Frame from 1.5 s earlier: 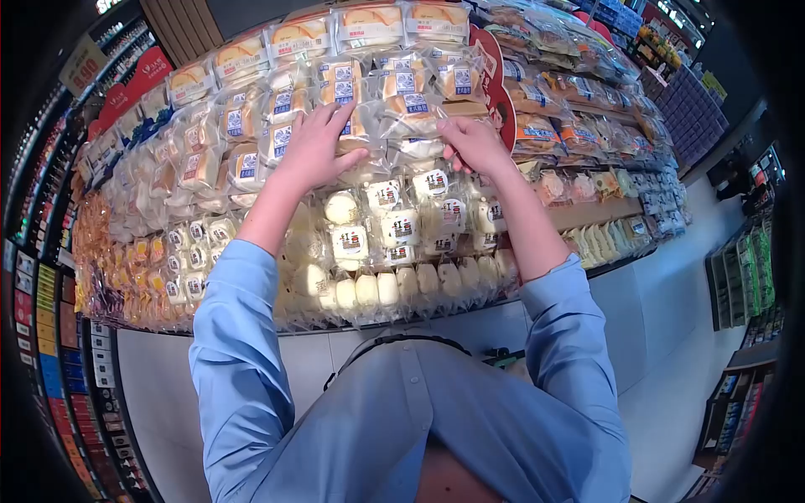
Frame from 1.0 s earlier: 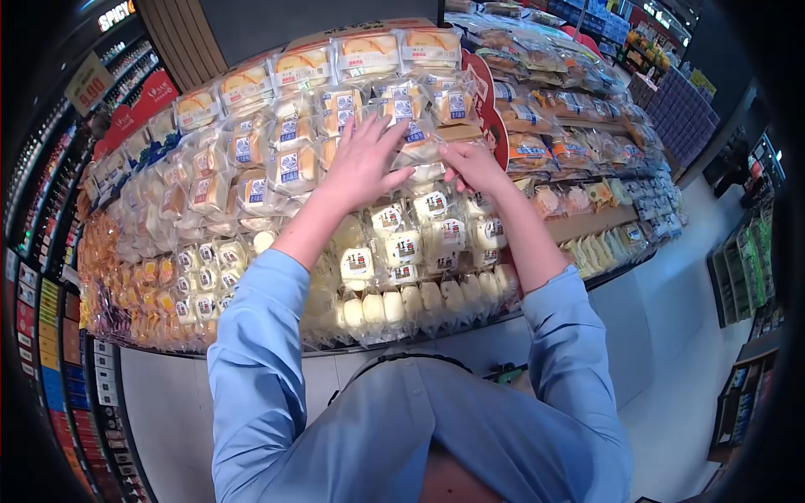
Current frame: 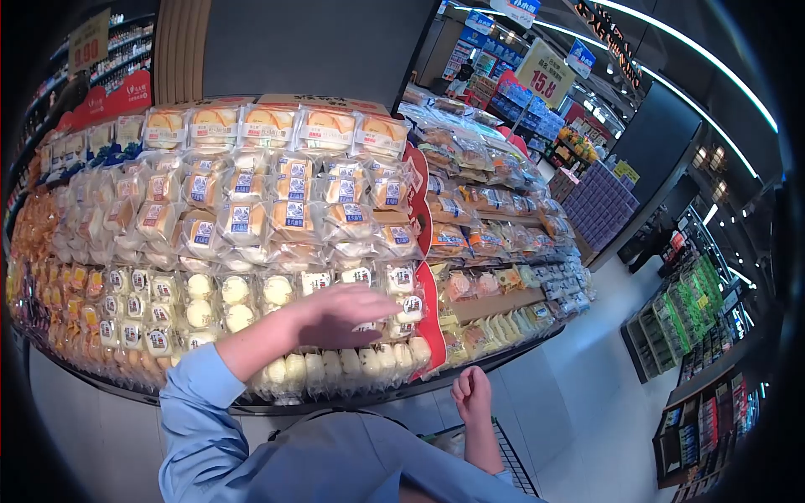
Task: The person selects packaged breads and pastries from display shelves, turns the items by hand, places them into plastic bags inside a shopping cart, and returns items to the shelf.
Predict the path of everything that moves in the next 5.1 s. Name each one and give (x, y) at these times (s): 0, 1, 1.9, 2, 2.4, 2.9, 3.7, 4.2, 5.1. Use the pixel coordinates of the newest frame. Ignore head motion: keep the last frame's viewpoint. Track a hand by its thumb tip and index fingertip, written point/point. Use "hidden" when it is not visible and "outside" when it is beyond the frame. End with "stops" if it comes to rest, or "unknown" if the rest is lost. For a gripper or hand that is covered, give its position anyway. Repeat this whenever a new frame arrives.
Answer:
wrapped sandwich cake with blue label: hidden hidden hidden hidden hidden hidden hidden (466, 459) (413, 460)
open translucent plastic bag of pastries: hidden hidden (429, 464) (429, 464) (443, 474) (434, 475) (433, 471) (448, 466) (448, 466)
left hand: (377, 337)/(397, 311) (229, 419)/(232, 416) (360, 451)/(364, 450) (396, 460)/(398, 459) (432, 485)/(445, 469) (416, 481)/(428, 466) (409, 473)/(422, 453) (422, 467)/(414, 456) (406, 451)/(405, 436)
right hand: (478, 368)/(464, 375) (297, 376)/(308, 392) (410, 480)/(420, 480) (412, 481)/(420, 480) (451, 478)/(448, 478) (416, 465)/(423, 458) (435, 469)/(434, 468) (480, 464)/(475, 465) (437, 453)/(420, 452)

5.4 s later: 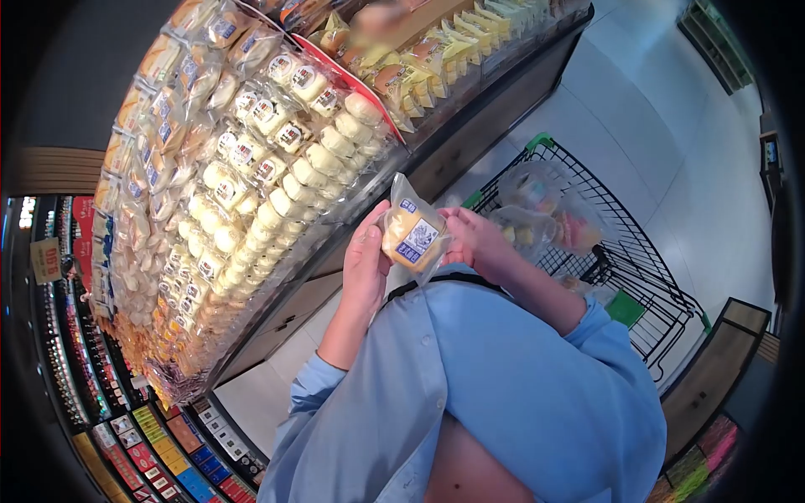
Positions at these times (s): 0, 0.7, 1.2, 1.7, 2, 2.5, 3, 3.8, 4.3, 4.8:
wrapped sandwich cake with blue label: (413, 236) (351, 243) (328, 171) (276, 153) (212, 50) (243, 31) hidden hidden hidden hidden
open translucent plastic bag of pastries: (522, 233) (522, 233) (522, 233) (522, 233) (522, 233) (522, 233) (522, 233) (520, 233) (533, 246) (513, 236)
left hand: (372, 225)/(387, 203) (322, 220)/(346, 198) (304, 183)/(289, 151) (269, 179)/(244, 117) (221, 68)/(193, 37) (249, 41)/(229, 21) (254, 38)/(232, 6) (499, 251)/(497, 220) (508, 265)/(519, 241) (479, 261)/(486, 236)
right hand: (450, 215)/(435, 219) (388, 270)/(360, 240) (347, 170)/(343, 149) (301, 137)/(289, 148) (320, 145)/(309, 154) (391, 158)/(369, 166) (425, 173)/(409, 179) (510, 262)/(509, 260) unknown

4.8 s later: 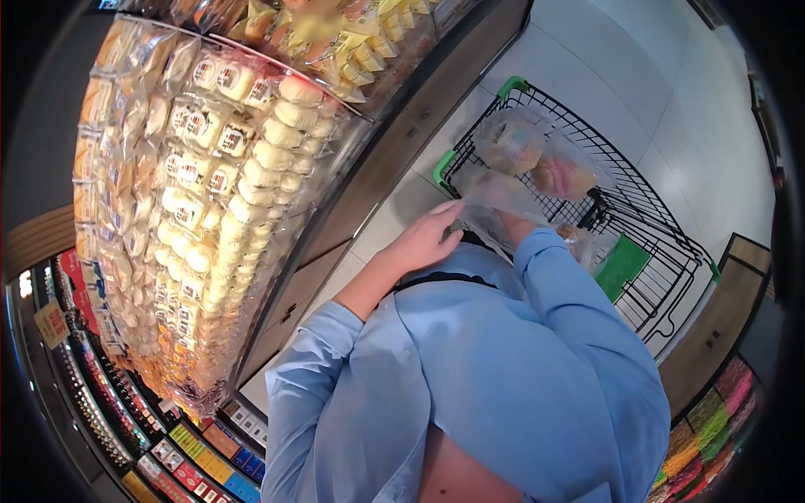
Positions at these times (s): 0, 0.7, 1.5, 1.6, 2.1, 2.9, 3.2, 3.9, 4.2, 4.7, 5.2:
wrapped white red-bean bun: hidden (479, 173) (285, 290) (281, 294) (294, 312) (226, 232) (217, 223) (220, 222) (203, 232) stops
left hand: (458, 235)/(463, 204) (376, 252)/(378, 240) (262, 317)/(260, 297) (262, 325)/(258, 305) (274, 347)/(269, 326) (203, 270)/(202, 260) (194, 251)/(180, 249) (203, 237)/(175, 227) (199, 257)/(174, 243) (257, 313)/(255, 301) (285, 315)/(282, 303)

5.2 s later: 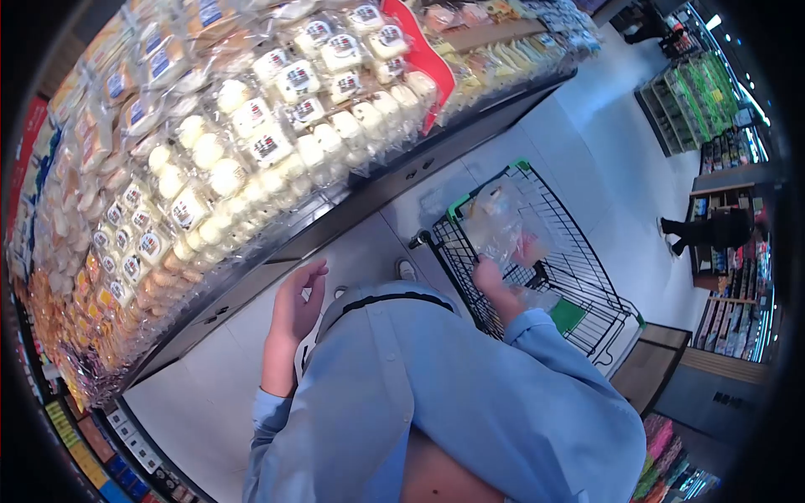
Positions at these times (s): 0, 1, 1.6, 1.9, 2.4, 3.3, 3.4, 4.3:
wrapped white red-bean bun: hidden hidden hidden hidden hidden (454, 245) (452, 241) (383, 216)
open translucent plastic bag of pastries: (493, 234) (491, 245) (499, 244) (502, 246) (493, 248) (521, 231) (521, 231) hidden
left hand: (322, 279)/(324, 264) (485, 250)/(476, 243) (517, 266)/(518, 253) (525, 274)/(528, 265) (513, 264)/(512, 246) (481, 238)/(475, 218) (473, 239)/(468, 221) (361, 242)/(357, 235)
right hand: (477, 264)/(479, 264) (466, 250)/(460, 244) (475, 268)/(472, 267) (479, 284)/(476, 283) (475, 262)/(469, 261) (491, 234)/(477, 219) (485, 233)/(475, 216) (399, 209)/(388, 204)

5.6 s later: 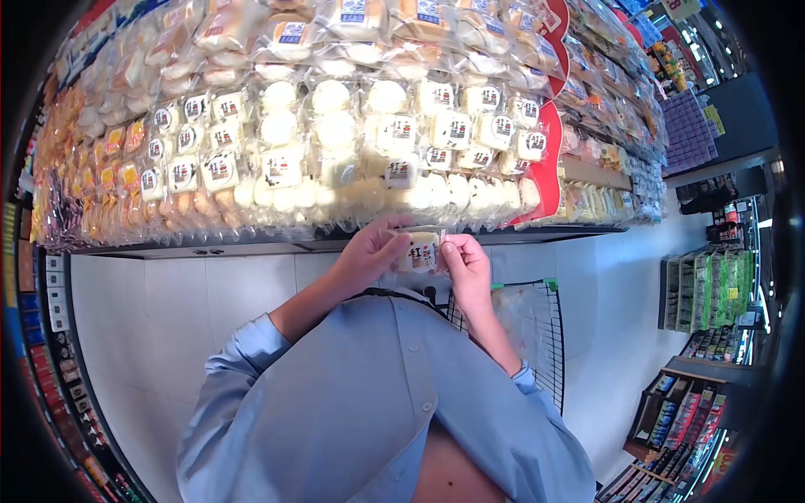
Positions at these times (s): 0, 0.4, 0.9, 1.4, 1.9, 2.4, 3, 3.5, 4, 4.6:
wrapped white red-bean bun: (418, 251) (457, 196) (437, 171) (434, 176) (447, 176) (445, 168) stops
open translucent plastic bag of pastries: (498, 336) (498, 336) (498, 336) (498, 336) (498, 336) (498, 336) (498, 336) (490, 342) (491, 353) (483, 349)
left hand: (405, 240)/(411, 224) (458, 212)/(444, 151) (442, 184)/(446, 140) (438, 184)/(450, 145) (448, 204)/(470, 169) (379, 304)/(382, 276) (377, 328)/(381, 301) (489, 351)/(490, 334) (505, 373)/(511, 367) (479, 352)/(487, 332)
right hand: (447, 246)/(441, 241) (489, 189)/(485, 190) (475, 171)/(476, 168) (472, 175)/(470, 172) (503, 191)/(500, 185) (491, 285)/(489, 297) (458, 352)/(478, 345) (472, 355)/(475, 349) (480, 346)/(477, 343) (495, 346)/(495, 346)

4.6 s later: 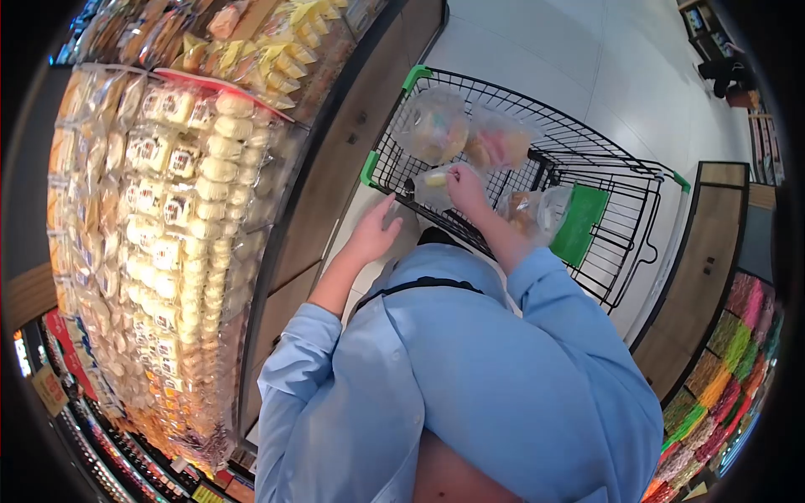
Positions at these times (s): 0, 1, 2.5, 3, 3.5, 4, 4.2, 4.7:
wrapped white red-bean bun: (436, 180) (291, 385) (250, 305) (212, 222) (177, 163) (176, 165) (176, 165) (170, 162)
left hand: (399, 221)/(389, 194) (291, 395)/(281, 379) (241, 319)/(239, 306) (210, 248)/(207, 234) (182, 189)/(183, 199) (182, 187)/(177, 201) (180, 188)/(168, 196) (174, 185)/(160, 178)
right hand: (449, 175)/(451, 174) (287, 376)/(289, 369) (256, 268)/(257, 292) (214, 200)/(220, 211) (181, 152)/(177, 134) (186, 150)/(173, 136) (190, 153)/(177, 134) (184, 150)/(174, 130)

